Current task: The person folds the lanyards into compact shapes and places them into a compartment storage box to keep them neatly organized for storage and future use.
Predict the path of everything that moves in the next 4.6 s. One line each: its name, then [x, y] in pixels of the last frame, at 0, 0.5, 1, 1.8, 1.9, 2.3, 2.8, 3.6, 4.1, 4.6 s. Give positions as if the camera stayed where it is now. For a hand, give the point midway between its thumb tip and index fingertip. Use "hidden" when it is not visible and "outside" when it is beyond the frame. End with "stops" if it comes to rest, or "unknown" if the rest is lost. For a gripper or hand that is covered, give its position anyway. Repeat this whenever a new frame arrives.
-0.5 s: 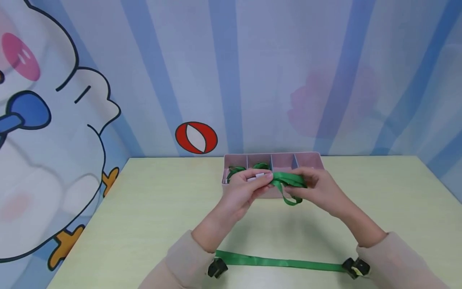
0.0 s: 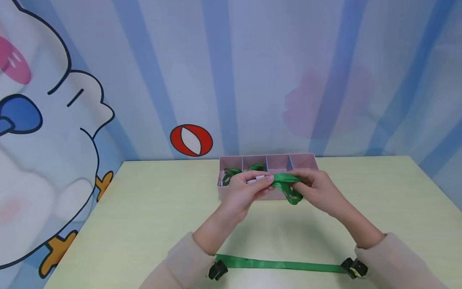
green lanyard with white clip: [284, 183] [284, 184] [285, 177] [286, 181] [284, 182] [278, 183] [272, 186] [272, 187] [275, 186] [279, 191]
left hand: [268, 174] [266, 176] [267, 175] [264, 182] [262, 181] [256, 179] [251, 183] [256, 183] [257, 182] [262, 186]
right hand: [282, 177] [286, 177] [290, 174] [297, 169] unknown

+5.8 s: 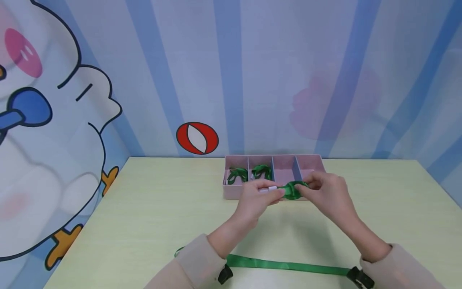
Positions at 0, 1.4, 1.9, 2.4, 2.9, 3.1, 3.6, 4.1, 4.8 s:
right hand: [293, 185] [285, 185] [283, 188] [286, 179] [285, 184] [285, 185] [286, 187] [290, 185] [317, 165]

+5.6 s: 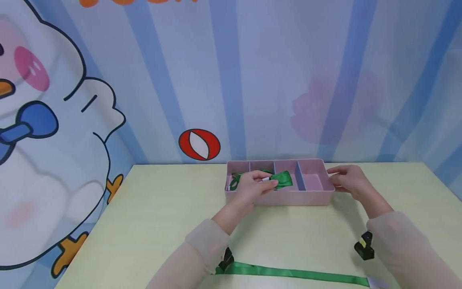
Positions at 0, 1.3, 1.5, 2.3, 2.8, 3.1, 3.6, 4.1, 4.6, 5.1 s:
green lanyard with white clip: [282, 179] [291, 176] [292, 175] [292, 181] stops
left hand: [271, 176] [285, 172] [286, 170] [283, 178] [287, 180] [288, 178] [290, 223] [254, 253] [252, 256] [252, 261]

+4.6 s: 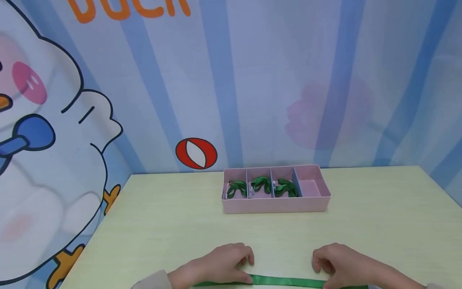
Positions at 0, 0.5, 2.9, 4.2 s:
green lanyard with white clip: [282, 281] [282, 283] [288, 217] [291, 208]
left hand: [250, 264] [250, 269] [204, 211] [203, 202]
right hand: [311, 269] [317, 276] [371, 217] [370, 199]

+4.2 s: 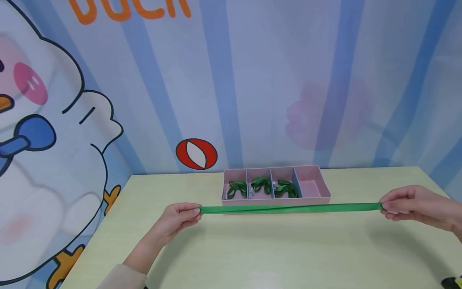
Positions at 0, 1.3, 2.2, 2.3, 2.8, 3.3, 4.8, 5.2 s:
green lanyard with white clip: [291, 209] [291, 211] [286, 222] [285, 223] [282, 224] [280, 218] [285, 216] [280, 207]
left hand: [203, 203] [215, 188] [244, 183] [247, 183] [255, 181] [268, 181] [275, 185] [270, 176]
right hand: [370, 199] [354, 180] [324, 176] [320, 177] [302, 175] [285, 177] [272, 172] [279, 190]

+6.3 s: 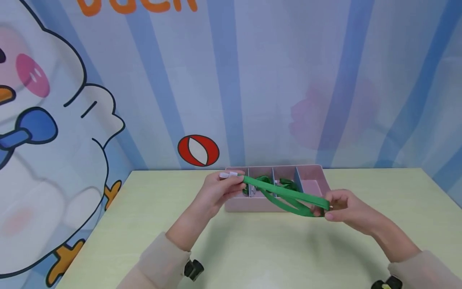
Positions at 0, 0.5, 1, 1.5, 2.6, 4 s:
green lanyard with white clip: [284, 196] [294, 203] [286, 188] [282, 188] [284, 197] [289, 208]
left hand: [242, 174] [248, 186] [240, 180] [239, 181] [248, 189] [274, 195]
right hand: [316, 208] [338, 214] [325, 181] [321, 185] [321, 192] [291, 192]

